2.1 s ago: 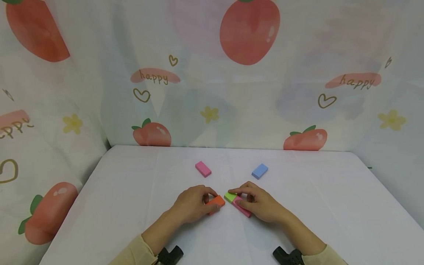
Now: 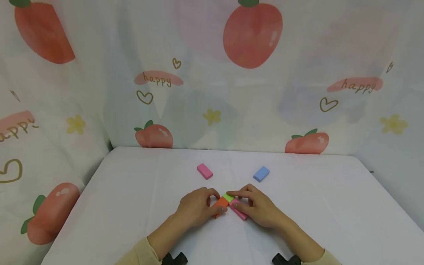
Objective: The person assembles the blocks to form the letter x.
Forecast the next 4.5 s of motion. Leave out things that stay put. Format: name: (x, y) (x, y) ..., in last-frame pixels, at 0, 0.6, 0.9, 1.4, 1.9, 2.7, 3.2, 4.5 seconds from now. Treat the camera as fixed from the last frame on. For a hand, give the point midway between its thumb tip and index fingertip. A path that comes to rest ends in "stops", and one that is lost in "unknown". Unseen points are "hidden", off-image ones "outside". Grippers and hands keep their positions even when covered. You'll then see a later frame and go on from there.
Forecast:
right hand: (238, 199) (238, 199) (239, 198) (240, 197) (244, 193) (261, 175) (266, 168) (266, 169)

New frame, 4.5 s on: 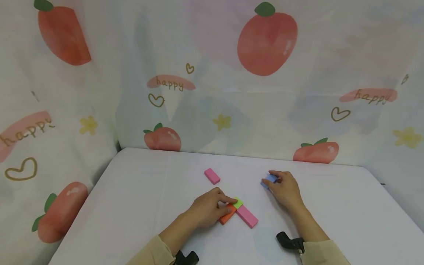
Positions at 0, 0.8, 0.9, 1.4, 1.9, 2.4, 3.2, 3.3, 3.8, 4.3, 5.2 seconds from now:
blue block: (270, 180) (267, 181) (267, 181) (266, 182) (264, 184) (262, 185) (259, 186) (259, 187) (257, 188) (256, 188) (253, 190)
right hand: (274, 176) (271, 177) (271, 177) (269, 178) (267, 180) (264, 181) (262, 183) (262, 183) (261, 184) (259, 185) (257, 186)

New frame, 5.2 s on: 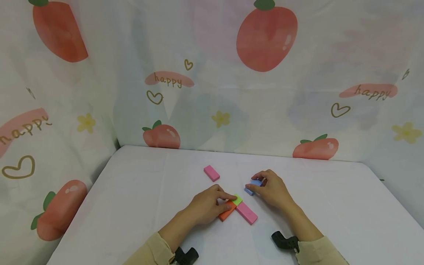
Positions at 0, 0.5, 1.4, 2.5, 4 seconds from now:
blue block: (253, 187) (252, 188) (248, 191) stops
right hand: (256, 183) (255, 184) (251, 187) (249, 190) (247, 188)

